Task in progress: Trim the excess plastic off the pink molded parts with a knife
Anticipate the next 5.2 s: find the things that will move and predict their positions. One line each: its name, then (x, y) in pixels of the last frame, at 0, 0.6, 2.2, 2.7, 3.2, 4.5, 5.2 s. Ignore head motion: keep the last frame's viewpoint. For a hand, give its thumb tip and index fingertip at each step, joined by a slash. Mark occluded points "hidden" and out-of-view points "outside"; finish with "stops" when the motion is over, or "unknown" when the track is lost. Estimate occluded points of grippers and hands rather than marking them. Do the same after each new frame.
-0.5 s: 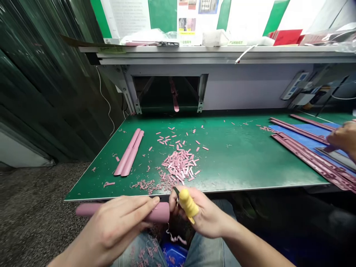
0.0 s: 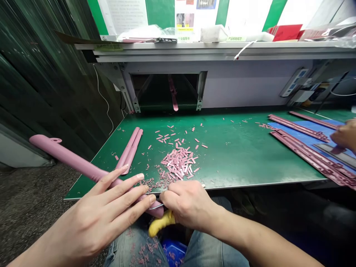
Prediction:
long pink molded plastic part: (100, 176) (87, 232) (119, 203) (239, 149) (254, 143) stops
long pink molded plastic part: (174, 96) (174, 96) (174, 96) (174, 96) (154, 98) (136, 213) (144, 208)
small trimming knife: (162, 205) (165, 211) (167, 211) (175, 143) (178, 116) (173, 196) (173, 189)
left hand: (127, 215)/(157, 202) (130, 228)/(142, 206) (136, 179)/(123, 162) (150, 180)/(153, 174) (141, 156)/(141, 159) (137, 211)/(148, 200) unknown
right hand: (155, 210)/(170, 205) (167, 205)/(175, 213) (149, 242)/(149, 198) (225, 146)/(226, 142) (171, 123)/(173, 125) (176, 201)/(161, 185) (174, 193)/(163, 177)

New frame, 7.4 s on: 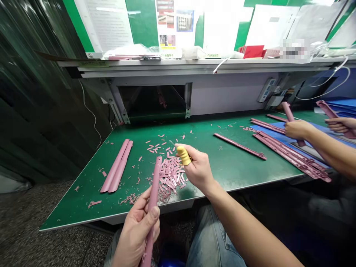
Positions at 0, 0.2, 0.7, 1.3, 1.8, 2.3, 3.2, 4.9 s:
long pink molded plastic part: (152, 219) (143, 228) (144, 235) (127, 205) (138, 224) (137, 219) (105, 199) (99, 225)
small trimming knife: (179, 148) (172, 171) (160, 177) (160, 177) (160, 177) (158, 188) (196, 221) (217, 216)
left hand: (156, 199)/(155, 186) (149, 198)/(151, 190) (150, 200)/(150, 187) (129, 168)/(129, 166) (143, 178)/(145, 173) (138, 172)/(143, 168) (50, 191)/(71, 175) unknown
right hand: (179, 154)/(173, 152) (167, 175)/(168, 178) (150, 190)/(165, 185) outside (152, 182)/(161, 189) (150, 197)/(161, 202) (172, 234)/(166, 218) (191, 218)/(188, 194)

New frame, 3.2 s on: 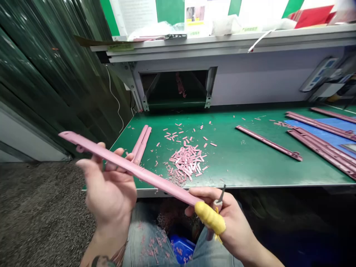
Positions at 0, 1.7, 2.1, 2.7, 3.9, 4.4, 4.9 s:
long pink molded plastic part: (133, 170) (132, 188) (134, 191) (120, 181) (169, 194) (170, 199) (151, 260)
small trimming knife: (218, 205) (246, 203) (250, 205) (195, 213) hidden hidden outside
right hand: (193, 211)/(186, 197) (216, 200)/(213, 177) (218, 202)/(220, 179) (187, 216)/(181, 204) (178, 173)/(185, 185) (179, 177)/(189, 187) outside

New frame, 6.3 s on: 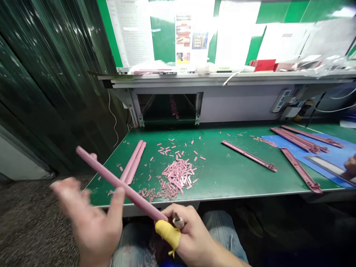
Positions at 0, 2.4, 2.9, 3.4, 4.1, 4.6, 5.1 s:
long pink molded plastic part: (125, 188) hidden (130, 224) (137, 203) (140, 198) (140, 196) (153, 191)
small trimming knife: (178, 220) (164, 198) (166, 200) (161, 211) (155, 226) outside (162, 224)
right hand: (154, 236)/(156, 234) (162, 196)/(170, 203) (154, 207)/(167, 210) (156, 232)/(162, 228) outside/(154, 234) outside (162, 234)/(158, 222)

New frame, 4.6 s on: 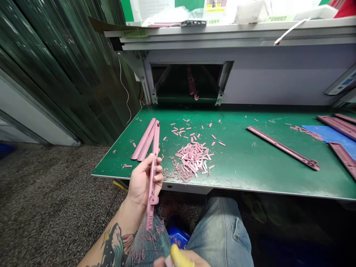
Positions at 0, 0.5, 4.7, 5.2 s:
long pink molded plastic part: (153, 174) (168, 170) (253, 136) (253, 136)
long pink molded plastic part: (192, 83) (192, 83) (161, 196) (120, 166)
small trimming knife: (168, 258) (176, 206) (222, 183) (191, 178)
left hand: (154, 155)/(160, 150) (178, 158)/(173, 147) (170, 190)/(172, 175) (139, 178)/(166, 168)
right hand: (170, 248)/(154, 263) (177, 217)/(173, 204) (209, 171)/(201, 186) (182, 183)/(194, 177)

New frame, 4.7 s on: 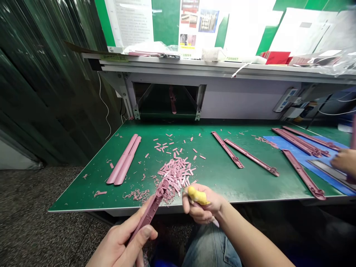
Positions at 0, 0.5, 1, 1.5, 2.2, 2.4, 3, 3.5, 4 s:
long pink molded plastic part: (142, 226) (93, 198) (117, 211) (139, 223) (146, 239) (143, 243) (134, 207) (141, 228) (137, 200)
small trimming knife: (200, 205) (172, 202) (171, 204) (181, 181) (166, 182) (157, 216) (165, 196) (162, 171) (142, 251)
left hand: (148, 222)/(152, 200) (113, 212)/(143, 197) unknown
right hand: (188, 193)/(181, 210) (163, 210)/(175, 201) (172, 200)/(178, 207) (179, 188)/(174, 190) (156, 195)/(171, 191) (150, 230)/(163, 224) (165, 205)/(161, 202) (152, 178)/(162, 174) (140, 263)/(153, 250)

